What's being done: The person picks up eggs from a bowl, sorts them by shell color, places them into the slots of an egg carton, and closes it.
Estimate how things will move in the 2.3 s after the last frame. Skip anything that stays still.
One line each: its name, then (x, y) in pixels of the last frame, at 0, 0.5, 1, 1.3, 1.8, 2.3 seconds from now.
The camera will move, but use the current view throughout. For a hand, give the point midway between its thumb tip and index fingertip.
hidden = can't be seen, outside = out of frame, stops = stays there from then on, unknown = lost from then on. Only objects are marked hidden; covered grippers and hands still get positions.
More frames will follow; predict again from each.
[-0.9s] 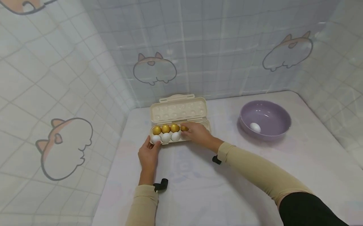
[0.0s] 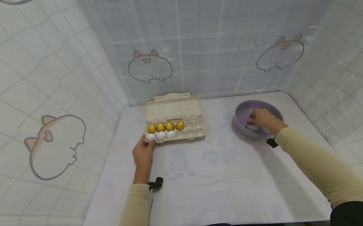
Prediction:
white egg: (252, 127) (256, 130) (258, 131) (256, 125) (248, 115) (235, 112)
right hand: (246, 120) (249, 127) (251, 129) (250, 121) (242, 111) (228, 107)

